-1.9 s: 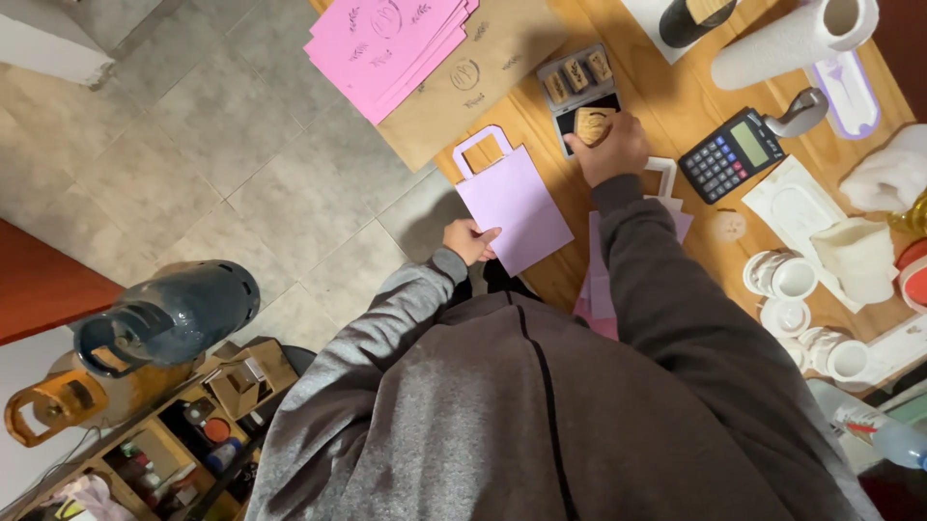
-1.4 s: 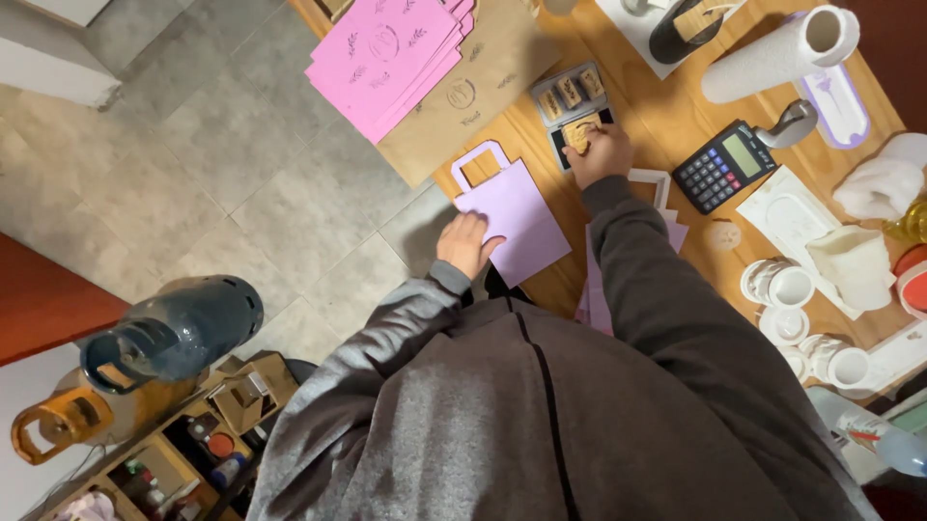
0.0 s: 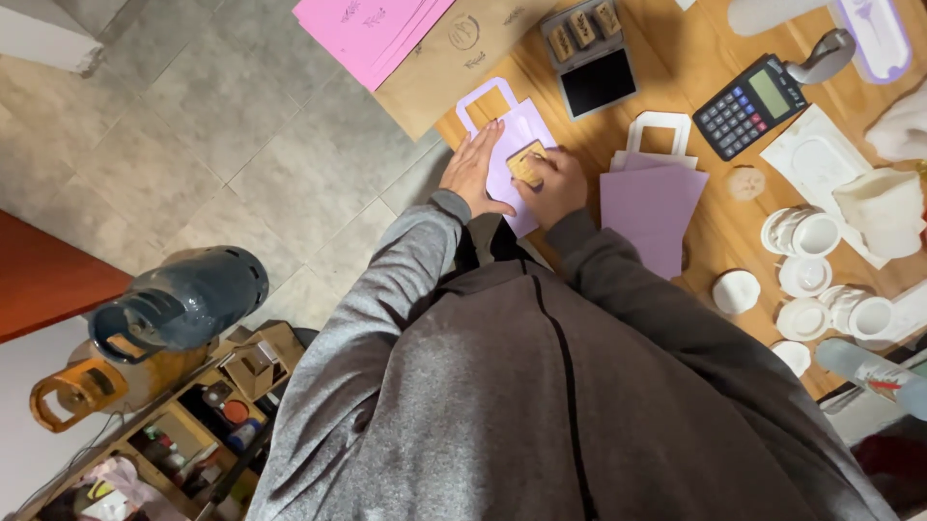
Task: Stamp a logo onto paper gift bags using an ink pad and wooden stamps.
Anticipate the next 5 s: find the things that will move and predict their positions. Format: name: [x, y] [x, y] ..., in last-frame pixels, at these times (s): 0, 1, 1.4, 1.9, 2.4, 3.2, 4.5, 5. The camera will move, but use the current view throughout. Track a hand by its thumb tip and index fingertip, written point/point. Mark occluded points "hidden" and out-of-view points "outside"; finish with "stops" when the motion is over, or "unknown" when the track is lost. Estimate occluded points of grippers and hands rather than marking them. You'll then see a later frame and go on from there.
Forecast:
large wooden logo stamp: [529, 164] [602, 94] [677, 50] stops
small wooden stamp: [607, 19] [607, 19] [607, 19] [611, 9] [607, 81] [502, 160] [579, 146] [561, 177]
right hand: [514, 184]/[525, 157] [586, 108]/[603, 95] [692, 49]/[698, 55] [612, 20]/[623, 12] [611, 91]/[611, 77] [509, 169]/[506, 161] [582, 148]/[593, 145] [559, 181]/[560, 175]

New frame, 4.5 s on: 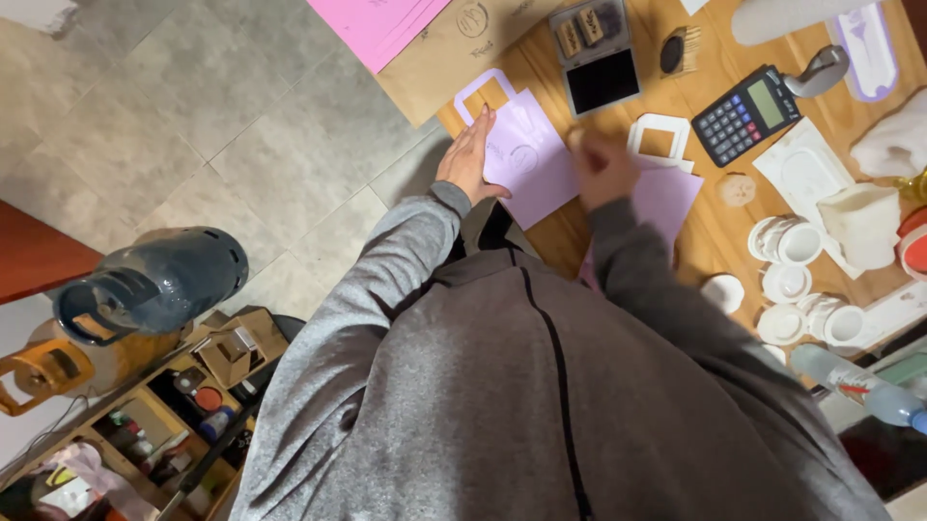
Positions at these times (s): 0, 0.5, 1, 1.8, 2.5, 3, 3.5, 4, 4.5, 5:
small wooden stamp: [577, 139] [558, 168] [603, 12] stops
small wooden stamp: [591, 26] [591, 26] [591, 26] [592, 75] [522, 118] [572, 92] [600, 73] [516, 193] [579, 75] [571, 4]
right hand: [578, 142]/[588, 140] [554, 174]/[556, 167] [605, 25]/[614, 14] [587, 84]/[589, 88] [514, 129]/[522, 115] [580, 100]/[578, 103] [601, 82]/[602, 80] [520, 198]/[517, 193] [584, 102]/[587, 94] [552, 41]/[563, 22]

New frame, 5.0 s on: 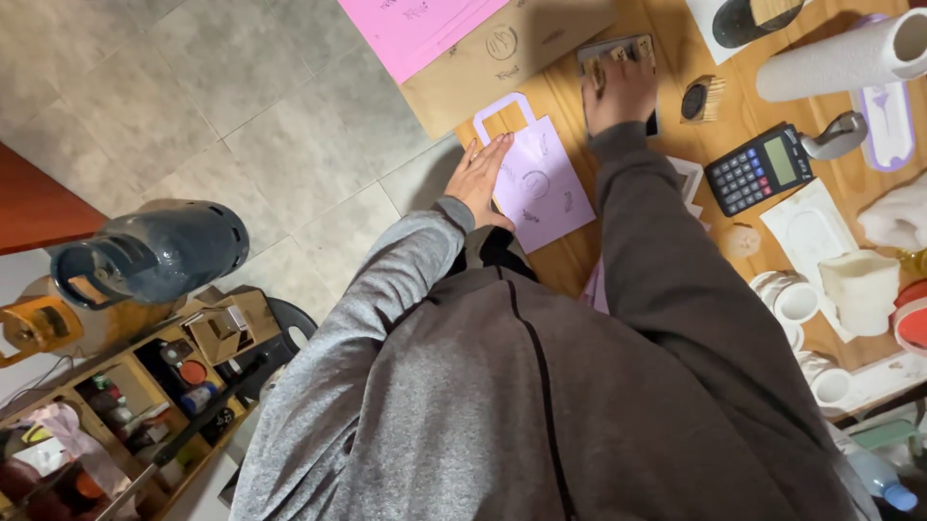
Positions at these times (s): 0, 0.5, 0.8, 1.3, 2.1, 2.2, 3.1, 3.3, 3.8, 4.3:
lilac paper gift bag: [536, 184] [536, 184] [536, 184] [536, 184] [536, 184] [536, 184] [520, 200] [519, 212] [498, 189] outside
small wooden stamp: [617, 56] [635, 79] stops
small wooden stamp: [592, 69] [622, 119] [616, 116] [522, 146] [641, 114] [632, 138] [592, 137] [583, 103] [660, 73] [660, 73]
left hand: [510, 230]/[509, 139] [514, 241]/[509, 143] [521, 242]/[507, 137] [513, 234]/[508, 136] [517, 228]/[510, 131] [519, 229]/[513, 131] [498, 218]/[481, 215] [490, 226]/[474, 221] [443, 174]/[447, 164] outside
right hand: [588, 77]/[601, 60] [613, 122]/[618, 116] [608, 126]/[614, 123] [516, 146]/[527, 162] [638, 121]/[634, 125] [631, 140]/[627, 152] [591, 137]/[600, 128] [582, 107]/[585, 95] [608, 201]/[613, 194] [643, 251]/[654, 243]

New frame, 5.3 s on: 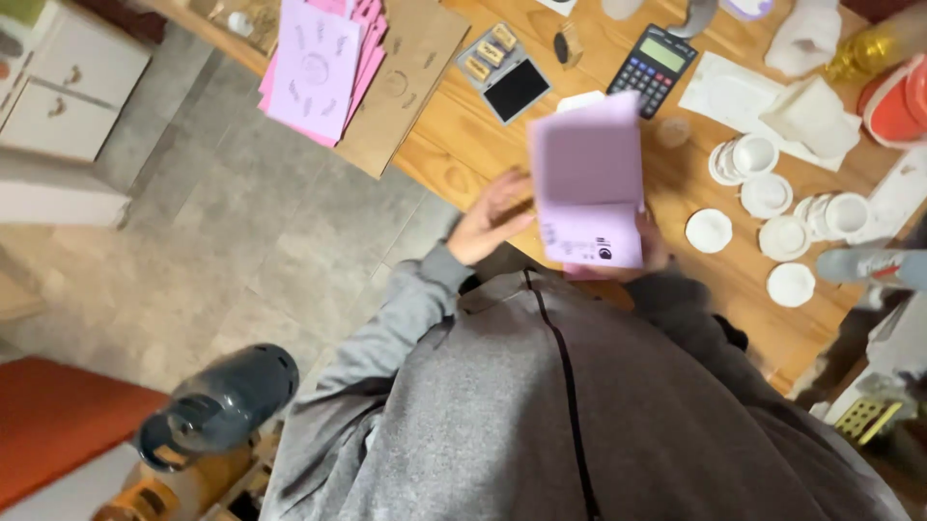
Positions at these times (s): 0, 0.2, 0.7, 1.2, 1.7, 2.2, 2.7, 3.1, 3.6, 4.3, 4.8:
lilac paper gift bag: [587, 185] [529, 159] [498, 225] [497, 240] [524, 236] [527, 264] [519, 253] [525, 241] [521, 224] [479, 196] [521, 180]
left hand: [524, 214]/[511, 171] [505, 184]/[497, 170] [478, 240]/[475, 243] [455, 236]/[442, 211] [487, 242]/[479, 218] [515, 299]/[505, 259] [502, 292]/[503, 283] [519, 271]/[507, 241] [503, 228]/[495, 213] [457, 193]/[452, 192] [496, 221]/[490, 214]
right hand: [645, 209]/[603, 185] [607, 186]/[578, 188] [511, 226]/[515, 185] [527, 270]/[539, 267] [539, 242]/[529, 216] [554, 257]/[526, 241] [547, 264]/[538, 244] [536, 218]/[527, 212] [533, 189]/[551, 154] [567, 154]/[552, 139] [541, 154]/[542, 158]

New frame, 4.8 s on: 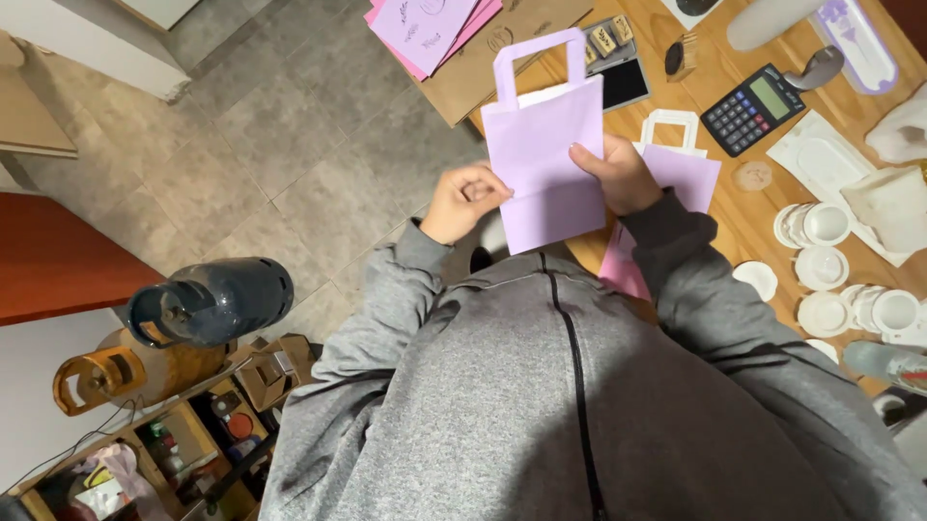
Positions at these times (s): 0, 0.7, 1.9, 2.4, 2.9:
lilac paper gift bag: [547, 166] [547, 195] [544, 162] [546, 157] [547, 153]
large wooden logo stamp: [681, 56] [681, 56] [681, 56] [650, 52] [619, 78]
left hand: [513, 196]/[510, 187] [538, 174]/[525, 125] [506, 152]/[495, 158] [509, 149]/[500, 154] [515, 149]/[499, 147]
right hand: [574, 148]/[574, 153] [576, 156]/[577, 164] [678, 79]/[699, 66] [652, 68]/[660, 52] [608, 89]/[628, 63]

